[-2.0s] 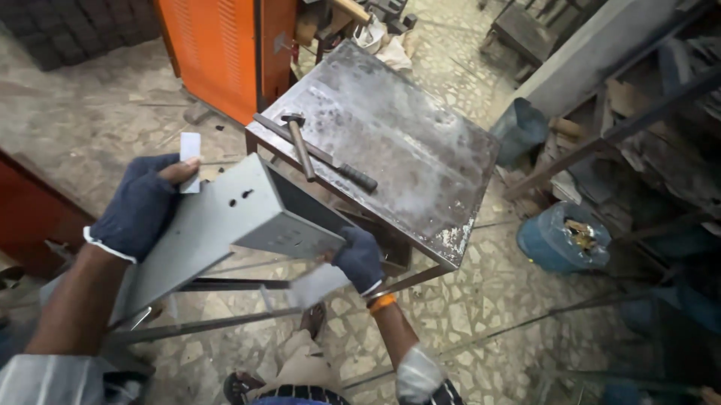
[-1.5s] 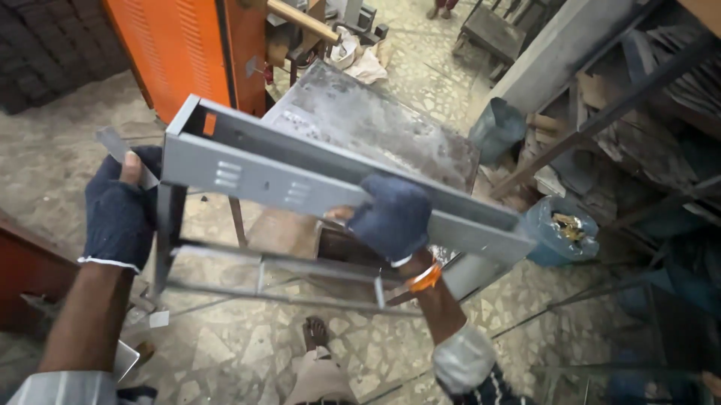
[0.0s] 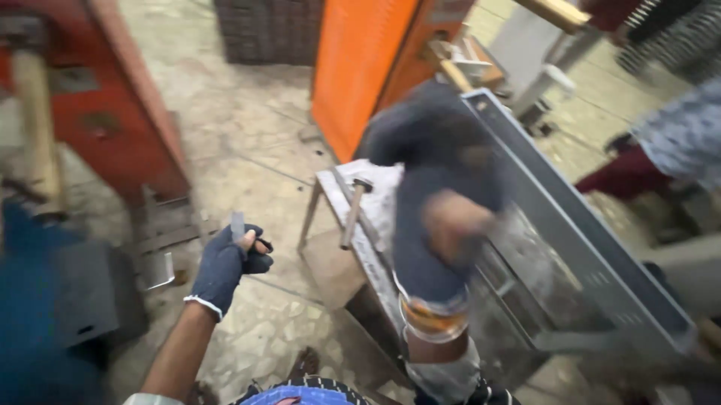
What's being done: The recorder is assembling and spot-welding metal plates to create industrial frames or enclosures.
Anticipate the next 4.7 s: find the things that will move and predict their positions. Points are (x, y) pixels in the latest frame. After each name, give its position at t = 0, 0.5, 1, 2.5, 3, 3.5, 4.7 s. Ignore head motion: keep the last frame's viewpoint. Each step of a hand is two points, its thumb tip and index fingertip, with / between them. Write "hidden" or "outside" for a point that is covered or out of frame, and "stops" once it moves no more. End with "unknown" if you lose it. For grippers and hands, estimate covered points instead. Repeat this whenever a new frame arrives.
small flat metal strip: (238, 228) (48, 321) (26, 335) (43, 357) hidden hidden (38, 307)
left hand: (248, 233)/(257, 233) (68, 322)/(86, 320) (45, 336)/(63, 331) (52, 352)/(75, 350) outside outside (55, 315)/(80, 337)

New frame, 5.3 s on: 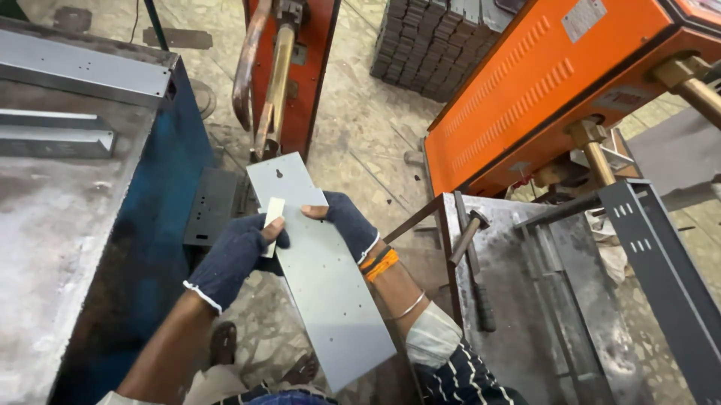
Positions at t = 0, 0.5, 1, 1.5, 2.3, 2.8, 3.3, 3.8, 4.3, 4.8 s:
grey vented metal frame: (319, 273) (53, 128) (133, 147) (158, 141) (187, 145) (187, 150) (176, 144) (165, 141) (105, 103) (130, 82)
small flat metal strip: (273, 225) (236, 208) (220, 201) (227, 130) hidden hidden hidden (232, 126) hidden hidden
left hand: (279, 220)/(280, 248) (244, 204)/(250, 228) (231, 201)/(244, 210) (224, 139)/(229, 129) (247, 135)/(247, 126) (247, 133)/(249, 122) (244, 134)/(246, 127) (244, 138)/(244, 102) (245, 142)/(246, 102) (244, 138)/(254, 129)
right hand: (306, 209)/(292, 206) (279, 170)/(273, 170) (242, 197)/(293, 135) (250, 196)/(288, 136) (246, 197)/(284, 135) stops

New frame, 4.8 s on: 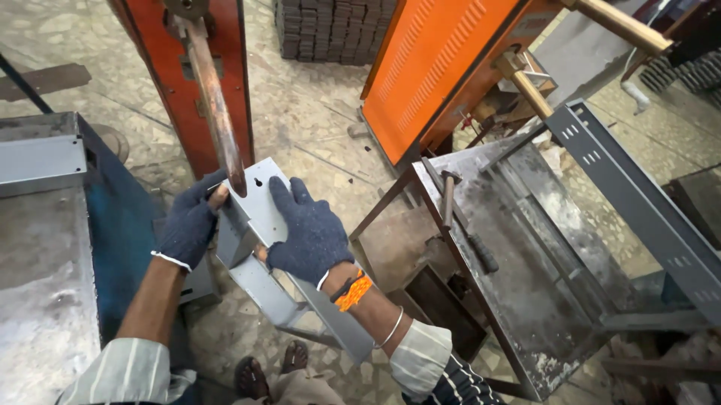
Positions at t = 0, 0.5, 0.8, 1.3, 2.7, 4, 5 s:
grey vented metal frame: (293, 268) (300, 271) (302, 274) (306, 271) (313, 272) (311, 285) (308, 283)
left hand: (227, 191)/(231, 176) (220, 196)/(221, 186) (221, 199)/(224, 186) (226, 196)/(229, 183) (266, 210)/(231, 186) (242, 211)/(227, 196) (259, 213)/(230, 202)
right hand: (261, 255)/(276, 179) (269, 259)/(274, 183) (269, 261)/(269, 188) (273, 262)/(272, 188) (275, 262)/(275, 188) (267, 264)/(275, 187) (268, 266)/(275, 188)

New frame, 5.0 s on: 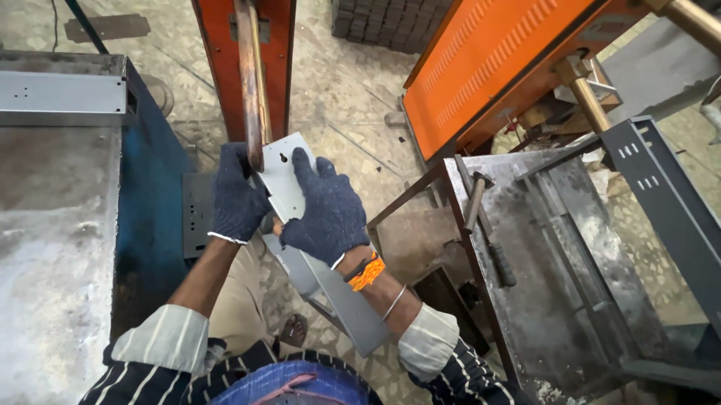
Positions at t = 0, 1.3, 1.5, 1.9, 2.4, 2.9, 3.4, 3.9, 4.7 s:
grey vented metal frame: (318, 253) (314, 246) (311, 240) (315, 234) (335, 216) (335, 215) (322, 251) (314, 256) (326, 273)
left hand: (280, 175)/(253, 158) (280, 170)/(247, 146) (275, 170)/(244, 144) (278, 175)/(245, 137) (296, 199)/(257, 157) (297, 196)/(252, 156) (287, 203)/(254, 158) (284, 209)/(266, 154) (282, 242)/(266, 191)
right hand: (280, 228)/(300, 150) (274, 215)/(294, 139) (269, 215)/(286, 138) (278, 213)/(285, 137) (312, 216)/(291, 148) (311, 220)/(290, 147) (297, 234)/(297, 159) (292, 237)/(305, 159) (300, 264)/(330, 186)

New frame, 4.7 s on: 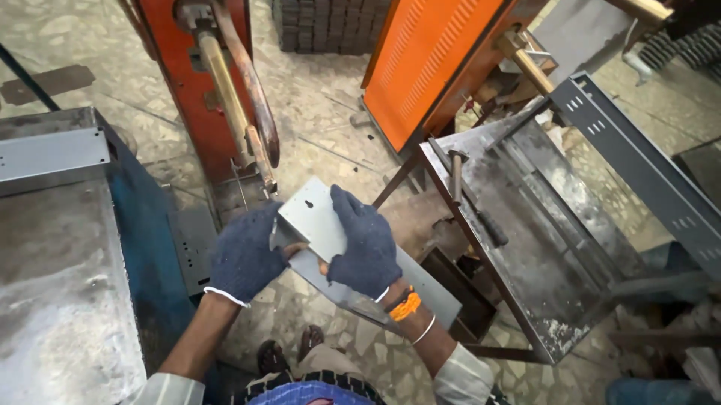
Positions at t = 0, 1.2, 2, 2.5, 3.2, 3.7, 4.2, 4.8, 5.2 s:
grey vented metal frame: (349, 264) (407, 248) (330, 247) (336, 257) (279, 289) (234, 331) (252, 301) (248, 268) (237, 267)
small flat metal strip: hidden (357, 199) (403, 194) (315, 208) (179, 230) (234, 237) (193, 215) (184, 187) (182, 187)
left hand: (301, 247)/(278, 203) (346, 204)/(345, 215) (386, 212)/(390, 197) (314, 215)/(322, 196) (169, 241)/(169, 254) (221, 246)/(227, 260) (187, 230)/(198, 238) (175, 208)/(189, 218) (171, 203)/(189, 209)
right hand: (324, 261)/(338, 186) (492, 243)/(491, 172) (372, 238)/(377, 231) (371, 262)/(384, 244) (375, 264)/(378, 251) (320, 287)/(311, 259) (304, 243)/(305, 195) (276, 225)/(270, 157) (265, 221)/(258, 168)

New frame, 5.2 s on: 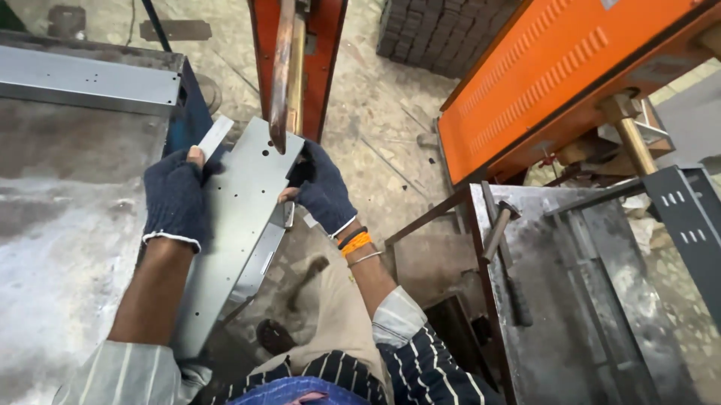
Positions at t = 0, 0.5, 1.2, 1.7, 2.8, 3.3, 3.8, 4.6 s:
grey vented metal frame: (234, 231) (232, 239) (226, 251) (238, 242) (237, 250) (233, 252) (233, 248) (239, 245)
small flat metal strip: (213, 138) (209, 147) (260, 209) (319, 162) (313, 156) stops
left hand: (197, 149)/(213, 161) (194, 154)/(211, 170) (235, 200)/(231, 188) (254, 182)/(244, 154) stops
right hand: (277, 197)/(290, 144) (272, 203)/(293, 142) (270, 213)/(271, 201) (328, 175)/(323, 158) (305, 155)/(295, 146) stops

